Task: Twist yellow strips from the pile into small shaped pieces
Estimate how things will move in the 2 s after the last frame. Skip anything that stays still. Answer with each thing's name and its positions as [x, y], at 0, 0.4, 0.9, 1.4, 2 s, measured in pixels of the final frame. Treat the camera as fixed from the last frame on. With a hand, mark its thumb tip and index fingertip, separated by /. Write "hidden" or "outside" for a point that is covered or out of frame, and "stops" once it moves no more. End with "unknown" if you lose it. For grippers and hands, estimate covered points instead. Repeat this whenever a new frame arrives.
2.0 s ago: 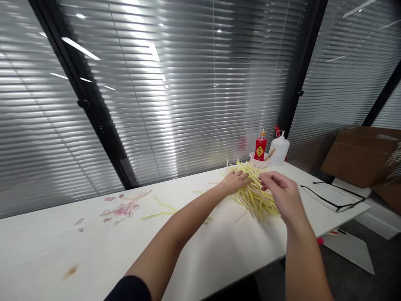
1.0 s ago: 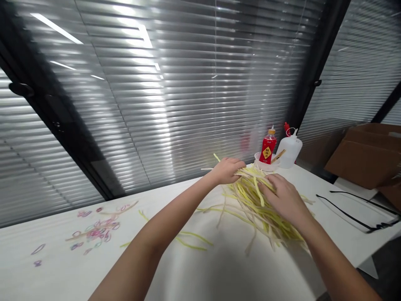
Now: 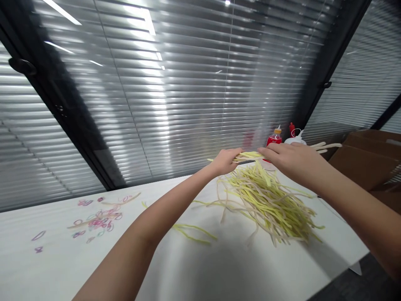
small bunch of yellow and beige strips: [257, 156] [265, 138] [206, 126] [183, 143] [188, 158]
left hand: [236, 161]/[245, 157] [236, 155]/[242, 152] [210, 144]/[210, 147] [188, 161]/[187, 166] [189, 179]/[194, 166]
right hand: [278, 156]/[262, 154] [272, 133]/[253, 137] [243, 196]/[235, 184] [206, 173]/[208, 162] [174, 160]/[176, 161]

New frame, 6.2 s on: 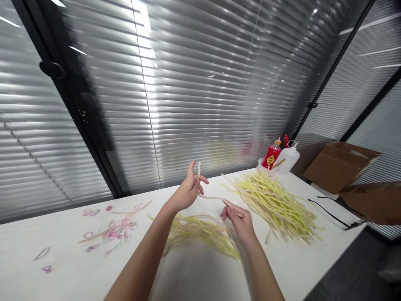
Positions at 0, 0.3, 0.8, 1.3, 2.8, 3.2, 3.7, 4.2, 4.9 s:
single pale beige strip: [210, 197] [214, 217] [203, 270] [184, 294] outside outside outside outside outside
left hand: [203, 179]/[196, 161] [207, 202]/[208, 191] [198, 260]/[196, 244] outside/[191, 293] outside/[166, 297] outside outside outside outside
right hand: [227, 207]/[220, 201] [230, 203]/[224, 200] [200, 257]/[199, 240] outside/[182, 280] outside/[172, 291] outside outside outside outside/[168, 298]

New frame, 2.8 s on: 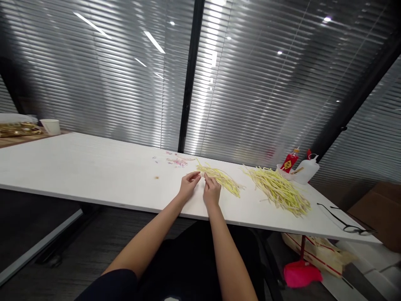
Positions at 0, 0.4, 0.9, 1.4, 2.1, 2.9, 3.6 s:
right hand: [207, 181]/[203, 173] [206, 181]/[200, 177] [205, 182]/[200, 179] [203, 183]/[199, 184] stops

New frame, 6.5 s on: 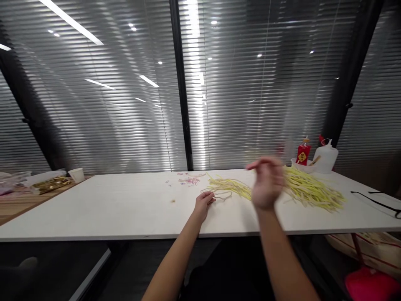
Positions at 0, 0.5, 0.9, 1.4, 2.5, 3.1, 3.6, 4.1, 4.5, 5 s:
single pale beige strip: [222, 196] [216, 196] [216, 195] [216, 195] [222, 192] [220, 189] [222, 187] stops
left hand: [214, 195]/[212, 194] [213, 194]/[212, 194] [215, 196]/[214, 195] [215, 196]/[214, 195] [216, 196]/[216, 199] [221, 200]/[221, 203] [221, 202]/[220, 207] stops

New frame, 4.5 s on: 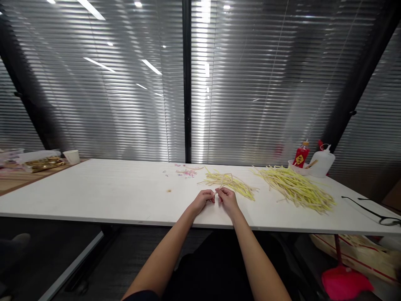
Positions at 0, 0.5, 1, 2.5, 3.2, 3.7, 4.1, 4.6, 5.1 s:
single pale beige strip: [219, 185] [220, 184] [219, 190] [222, 192] stops
right hand: [217, 189]/[217, 193] [216, 190]/[217, 195] [218, 188]/[218, 191] [217, 190]/[218, 193] [218, 190]/[219, 193] [219, 189]/[222, 192] [219, 190]/[222, 190] [220, 189]/[223, 188] [222, 189]/[226, 191]

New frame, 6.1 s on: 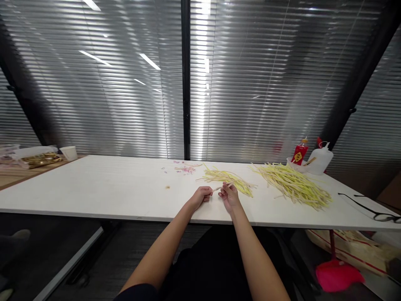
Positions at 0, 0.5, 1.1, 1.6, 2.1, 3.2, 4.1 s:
left hand: [212, 193]/[210, 196] [214, 192]/[213, 196] [212, 189]/[211, 193] [213, 191]/[212, 195] [215, 192]/[216, 196] [210, 189]/[212, 187] [211, 190]/[212, 189]

